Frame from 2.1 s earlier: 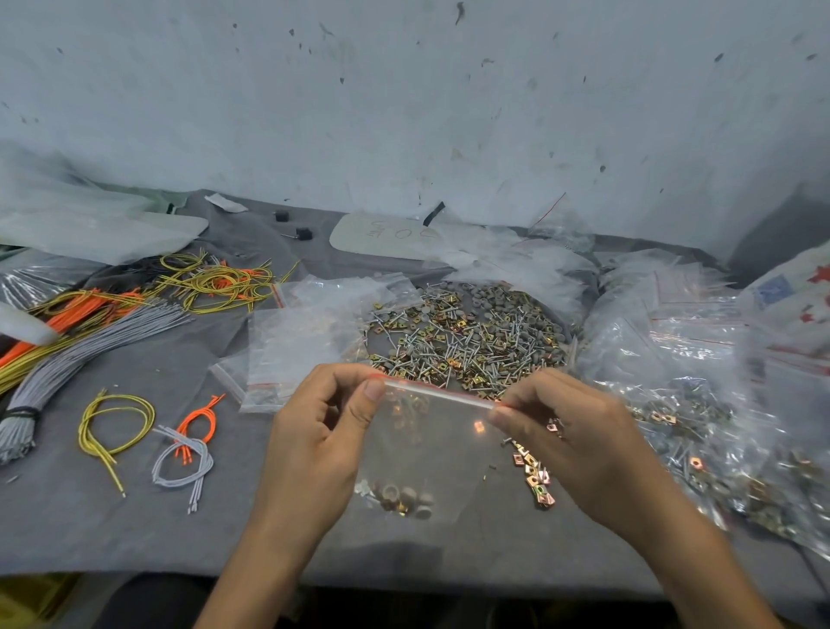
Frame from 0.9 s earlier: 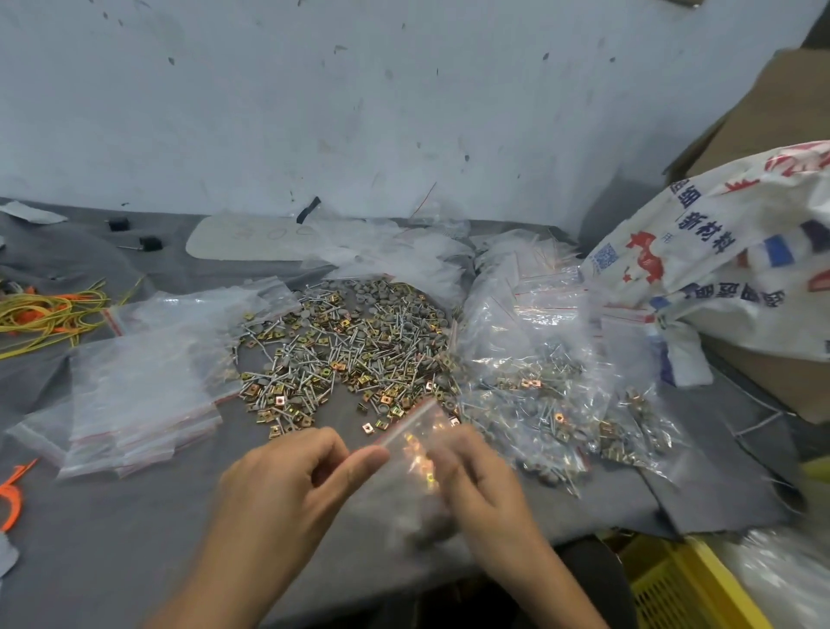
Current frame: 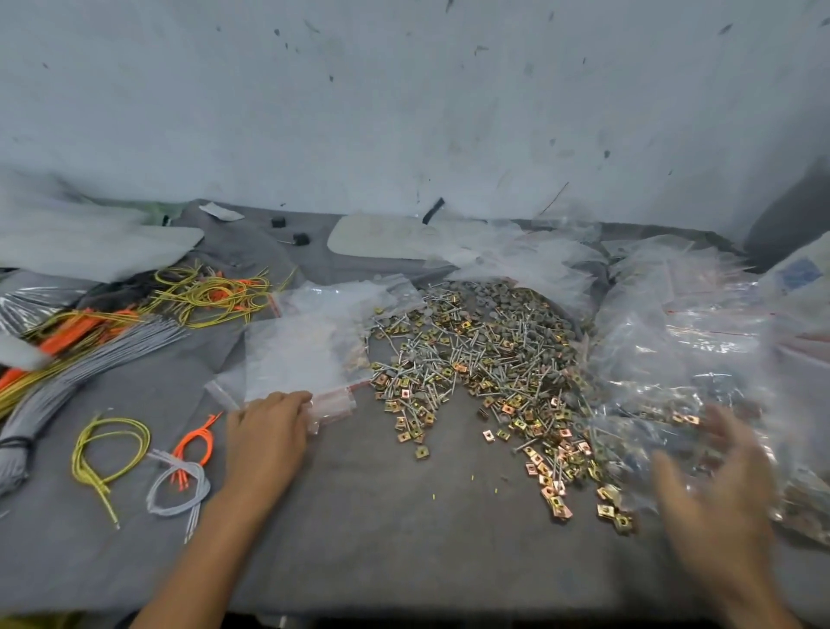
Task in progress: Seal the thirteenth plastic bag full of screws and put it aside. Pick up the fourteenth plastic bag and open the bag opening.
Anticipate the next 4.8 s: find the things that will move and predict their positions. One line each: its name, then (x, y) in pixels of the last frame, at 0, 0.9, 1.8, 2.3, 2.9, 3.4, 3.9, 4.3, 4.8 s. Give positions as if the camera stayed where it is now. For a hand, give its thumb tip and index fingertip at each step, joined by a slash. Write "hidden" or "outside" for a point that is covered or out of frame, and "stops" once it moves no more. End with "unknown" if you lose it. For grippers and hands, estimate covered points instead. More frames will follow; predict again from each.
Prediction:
clear zip bag with red seal line: hidden (324, 378) (363, 406) (335, 435) (328, 450) (328, 447) (327, 450) stops
silver metal screw: hidden hidden hidden hidden hidden hidden hidden (404, 418) (381, 441)

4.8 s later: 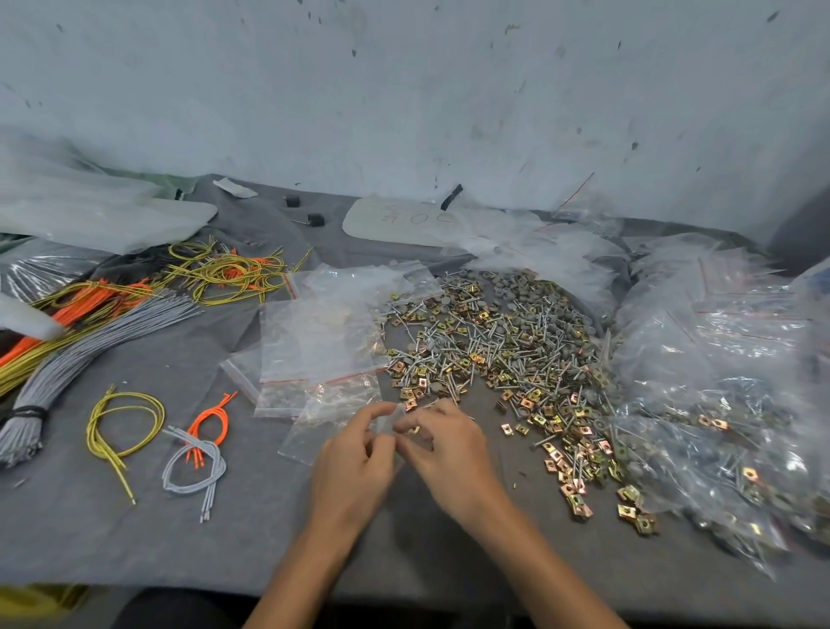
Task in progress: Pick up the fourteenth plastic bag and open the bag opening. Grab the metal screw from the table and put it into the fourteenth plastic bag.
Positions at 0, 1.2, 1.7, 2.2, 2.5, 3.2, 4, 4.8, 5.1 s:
silver metal screw: hidden hidden hidden hidden hidden hidden (454, 392) (430, 402) (403, 437)
right hand: (393, 437)/(392, 428) (446, 394)/(446, 400) (413, 436)/(401, 432) (394, 446)/(395, 436) (440, 398)/(435, 399) (423, 421)/(426, 427) (450, 389)/(457, 392) (446, 411)/(444, 416) (409, 437)/(407, 439)

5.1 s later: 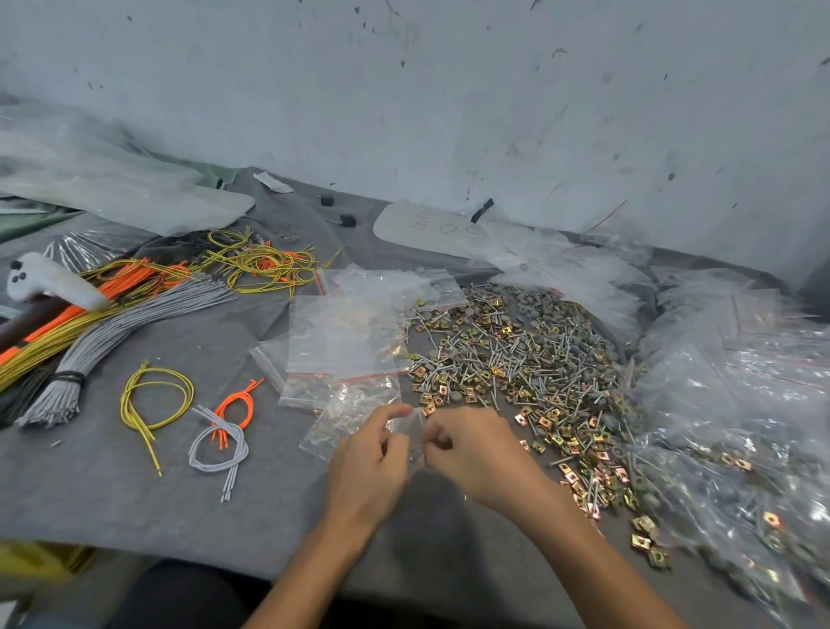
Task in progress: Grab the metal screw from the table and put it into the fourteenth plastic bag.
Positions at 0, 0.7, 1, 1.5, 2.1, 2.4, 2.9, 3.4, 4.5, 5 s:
silver metal screw: hidden (497, 399) (489, 406) (419, 440) hidden hidden hidden hidden hidden hidden
brass square clip nuts: hidden hidden hidden hidden (438, 434) (447, 429) (476, 433) (476, 435) (409, 431) hidden
right hand: (428, 442)/(426, 443) (500, 393)/(508, 410) (498, 408)/(501, 418) (433, 442)/(432, 439) (431, 434)/(425, 429) (436, 425)/(438, 427) (454, 439)/(449, 428) (456, 445)/(455, 440) (405, 443)/(405, 426) (447, 457)/(446, 444)

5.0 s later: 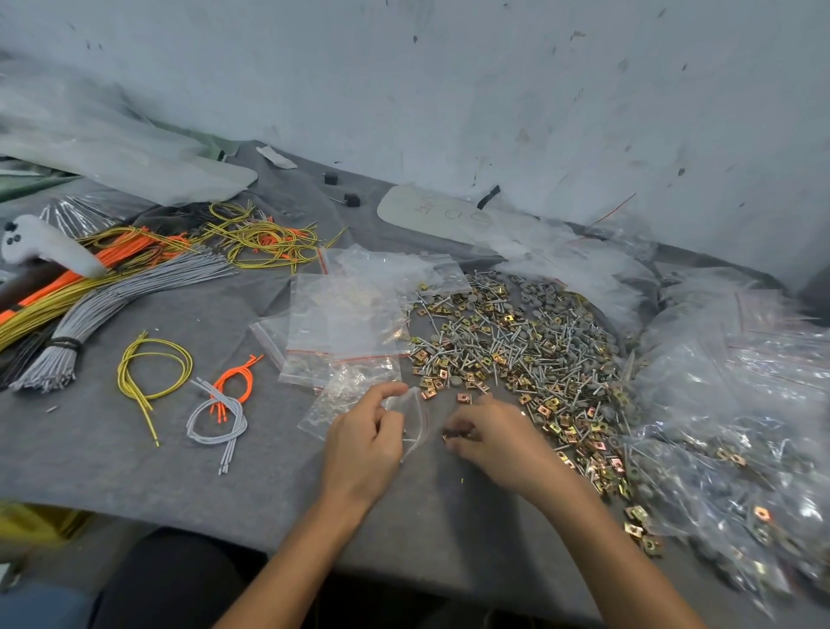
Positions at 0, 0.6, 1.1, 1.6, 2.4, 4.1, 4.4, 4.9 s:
right hand: (446, 440)/(445, 428) (424, 417)/(419, 407) (457, 425)/(464, 425) (421, 417)/(421, 409) (460, 401)/(460, 403) (523, 302)/(521, 309) (524, 308)/(523, 307) (500, 351)/(501, 347)

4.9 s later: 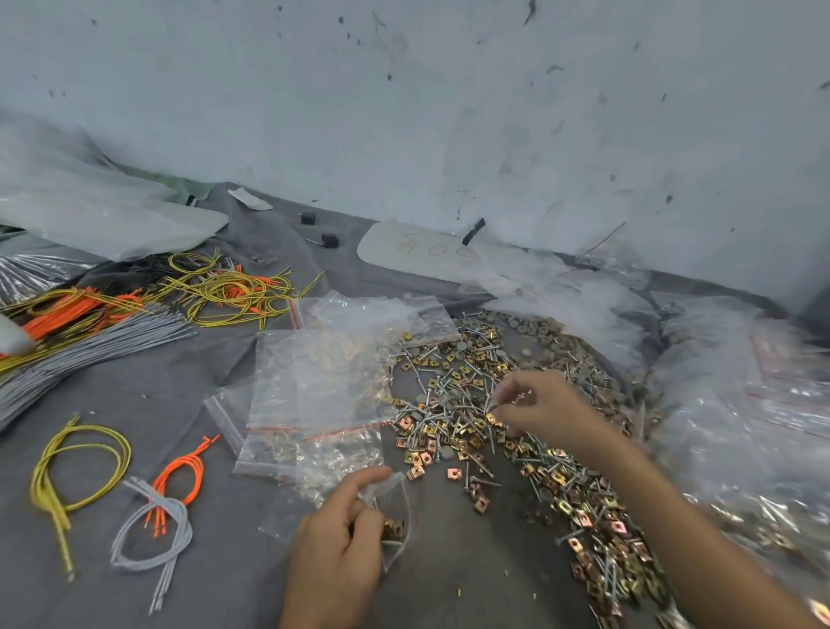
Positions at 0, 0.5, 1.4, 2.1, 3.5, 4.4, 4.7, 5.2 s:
right hand: (495, 416)/(497, 411) (402, 518)/(389, 509) (379, 512)/(370, 490) (408, 497)/(383, 488) (521, 362)/(524, 367) (539, 358)/(547, 363) (539, 341)/(536, 352) (382, 495)/(372, 503)

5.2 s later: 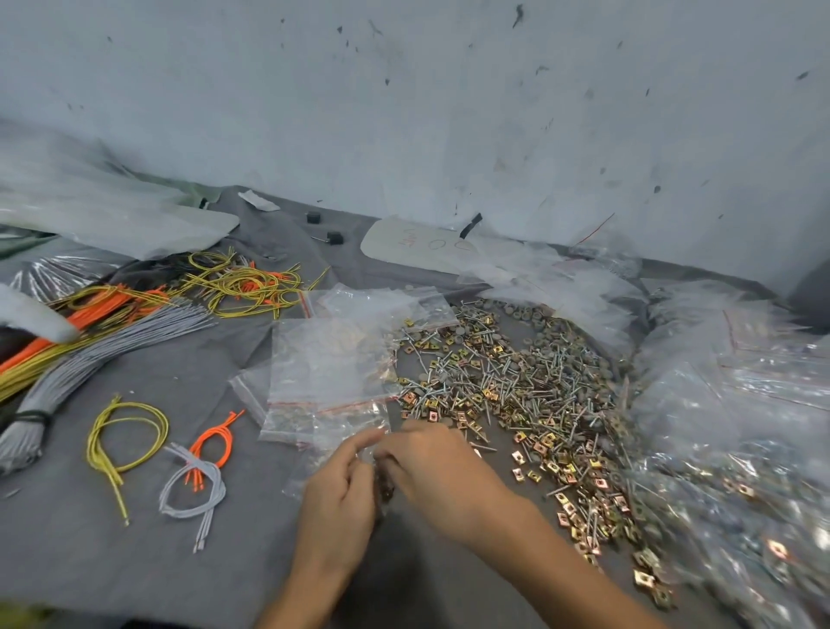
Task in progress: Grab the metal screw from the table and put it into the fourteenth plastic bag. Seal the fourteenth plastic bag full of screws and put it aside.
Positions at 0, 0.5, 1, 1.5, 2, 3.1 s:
clear zip bag with red seal line: (341, 472) (370, 467) (447, 483) (469, 528) (469, 507) (818, 514)
left hand: (365, 464)/(387, 435) (377, 471)/(395, 427) (426, 469)/(432, 453) (475, 457)/(475, 469) (467, 445)/(469, 459) (511, 529)/(520, 512)
right hand: (389, 452)/(381, 460) (405, 440)/(389, 442) (500, 419)/(482, 426) (489, 455)/(497, 454) (564, 458)/(564, 460) outside

